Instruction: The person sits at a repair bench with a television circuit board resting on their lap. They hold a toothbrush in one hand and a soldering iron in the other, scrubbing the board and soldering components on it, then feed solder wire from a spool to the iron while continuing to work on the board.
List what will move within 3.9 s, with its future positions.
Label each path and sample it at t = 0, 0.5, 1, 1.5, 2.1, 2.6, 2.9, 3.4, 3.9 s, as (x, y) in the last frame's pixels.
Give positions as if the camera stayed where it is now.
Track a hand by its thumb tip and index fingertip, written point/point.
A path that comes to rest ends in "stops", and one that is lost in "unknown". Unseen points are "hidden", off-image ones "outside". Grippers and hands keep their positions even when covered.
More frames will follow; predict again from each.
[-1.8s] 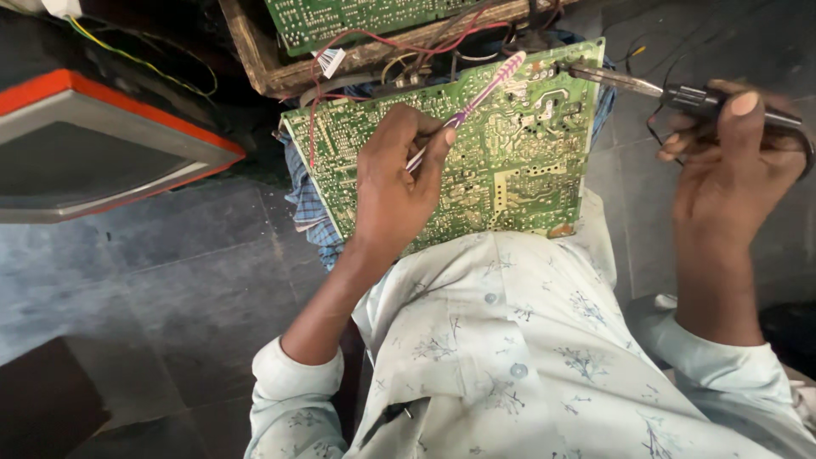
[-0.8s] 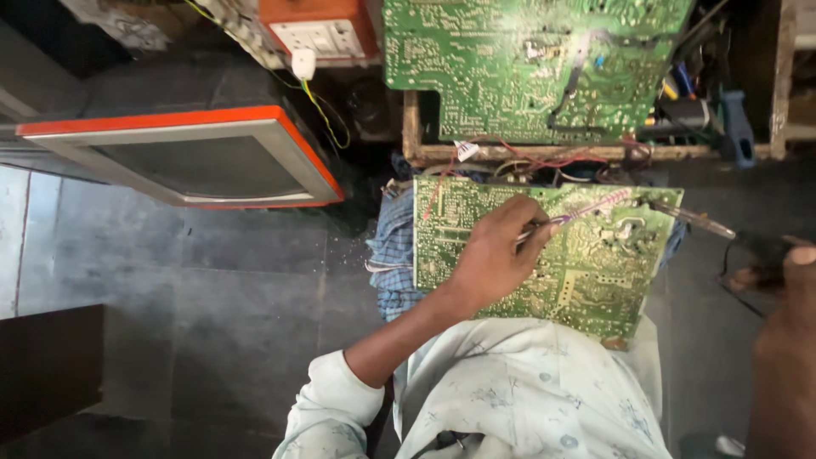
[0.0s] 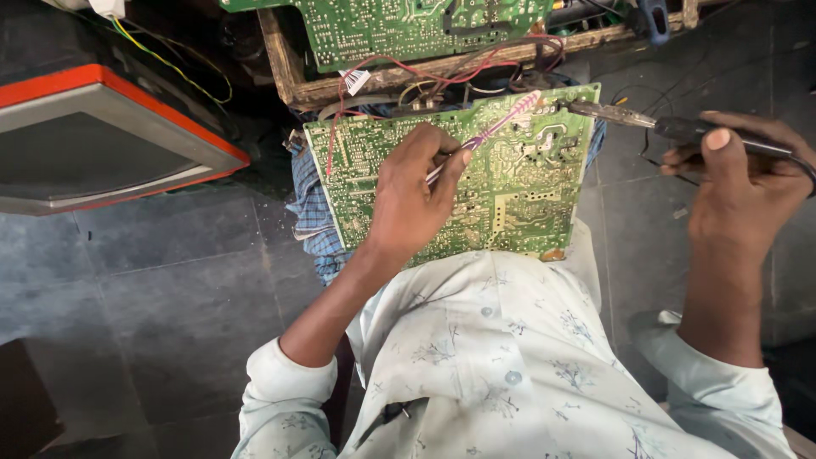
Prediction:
pink and white toothbrush: (483, 136) (488, 139) (492, 134) (489, 133) (487, 136) (488, 135) (543, 109) (508, 127) (505, 169)
black-handled soldering iron: (676, 128) (677, 130) (677, 132) (633, 170) (635, 166) (640, 162) (780, 131) (750, 143) (704, 136)
left hand: (467, 153)/(452, 154) (472, 153)/(457, 154) (476, 148)/(461, 147) (473, 148)/(459, 145) (470, 150)/(457, 149) (477, 147)/(463, 145) (508, 130)/(509, 109) (490, 146)/(481, 145) (480, 179)/(481, 189)
right hand: (712, 132)/(707, 132) (702, 138)/(705, 131) (688, 137)/(696, 128) (628, 183)/(661, 158) (639, 178)/(654, 163) (676, 181)/(679, 168) (777, 197)/(755, 189) (777, 202)/(758, 184) (676, 176)/(700, 156)

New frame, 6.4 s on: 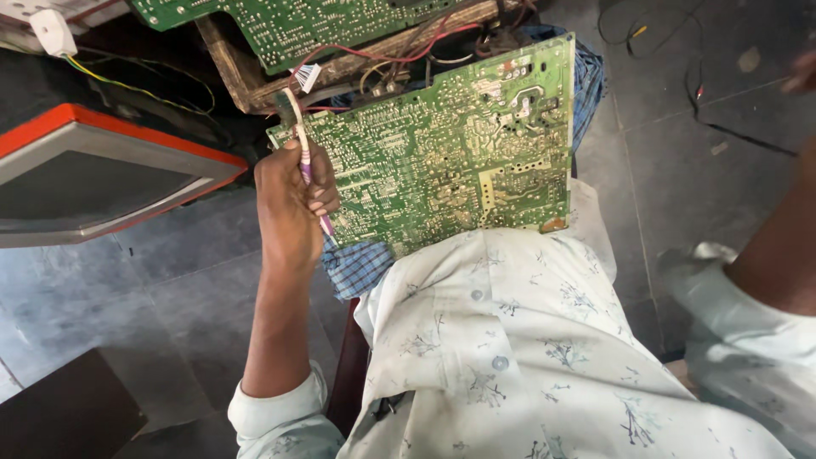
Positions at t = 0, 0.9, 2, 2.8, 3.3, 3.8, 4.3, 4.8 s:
pink and white toothbrush: (306, 163) (350, 141) (408, 143) (416, 129) (430, 127) (435, 123) (452, 95) (481, 72)
black-handled soldering iron: hidden (632, 110) (609, 114) (606, 116) (585, 129) (589, 126) (596, 122) (598, 125)
left hand: (284, 138)/(311, 173) (349, 152)/(378, 149) (404, 162)/(403, 139) (408, 149)/(407, 123) (416, 143)/(415, 129) (420, 141)/(414, 133) (431, 112)/(423, 107) (460, 77)/(439, 76)

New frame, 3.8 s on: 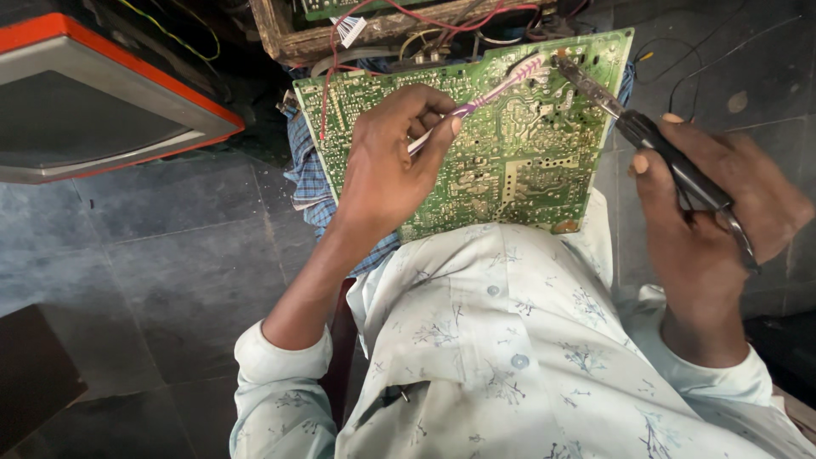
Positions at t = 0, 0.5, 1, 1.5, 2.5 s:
pink and white toothbrush: (474, 105) (502, 76) (538, 56) (533, 60) (470, 84)
black-handled soldering iron: (640, 130) (644, 127) (645, 131) (641, 134) (747, 140)
left hand: (456, 121)/(450, 112) (477, 91)/(468, 84) (514, 58)/(492, 54) (512, 61)/(487, 56) (456, 82)/(435, 86)
right hand: (643, 162)/(667, 136) (647, 159)/(672, 132) (646, 157)/(676, 135) (646, 164)/(673, 141) (765, 195)/(777, 167)

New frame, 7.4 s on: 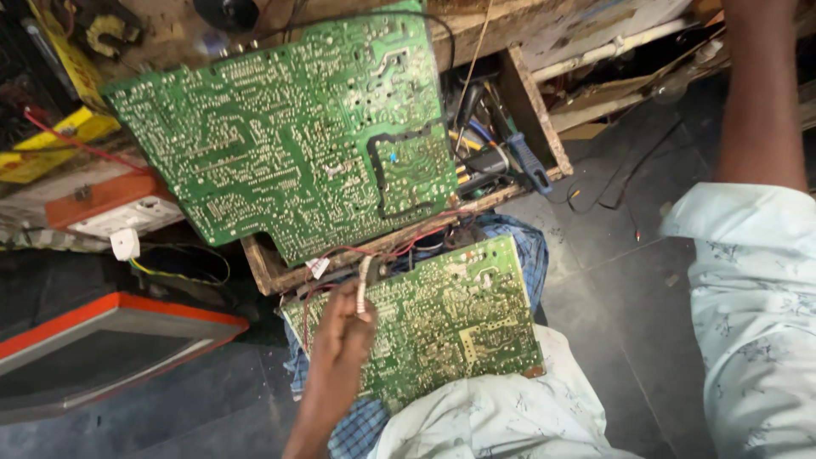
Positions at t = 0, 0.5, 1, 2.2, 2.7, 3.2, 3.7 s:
pink and white toothbrush: (362, 291) (319, 309) (223, 398) (236, 387) (296, 347) (486, 340) (556, 155)
black-handled soldering iron: hidden hidden hidden (596, 285) (615, 259) (567, 277) (627, 148)
left hand: (370, 312)/(373, 284) (314, 322)/(329, 348) (188, 368)/(221, 393) (216, 365)/(241, 375) (307, 377)/(312, 347) (491, 361)/(487, 343) (242, 250)/(209, 239)

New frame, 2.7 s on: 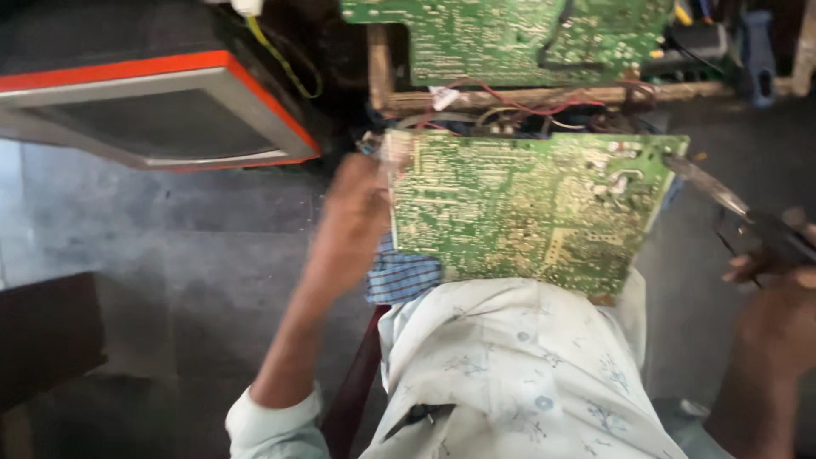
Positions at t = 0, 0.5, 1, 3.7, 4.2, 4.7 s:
pink and white toothbrush: (386, 172) (598, 238) (803, 54) (740, 21) (740, 21) hidden
black-handled soldering iron: (759, 223) (716, 213) outside outside outside outside
left hand: (389, 205)/(402, 178) (606, 257)/(609, 238) (382, 26)/outside outside unknown
right hand: (814, 280)/(775, 257) (666, 285)/(705, 243) (813, 114)/outside (412, 36)/outside (486, 43)/outside (679, 57)/outside

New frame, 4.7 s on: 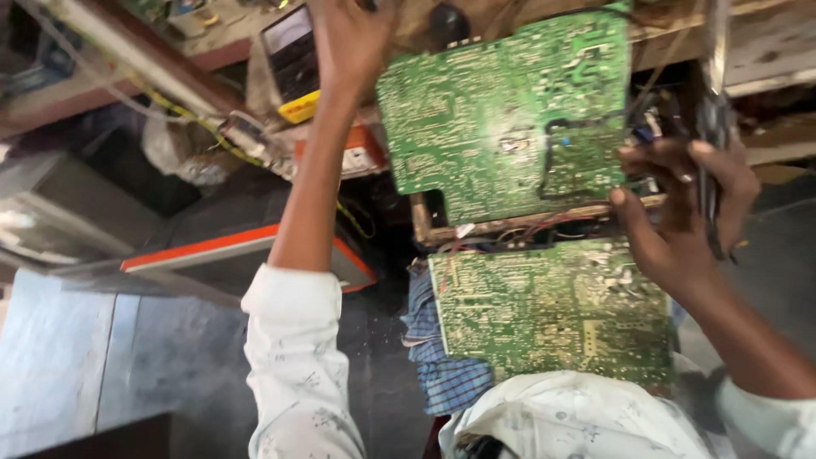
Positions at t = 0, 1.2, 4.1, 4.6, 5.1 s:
black-handled soldering iron: (714, 108) outside outside hidden hidden
small solder wire spool: hidden (781, 117) hidden hidden (659, 194)
right hand: (618, 187)/(687, 149) outside outside unknown

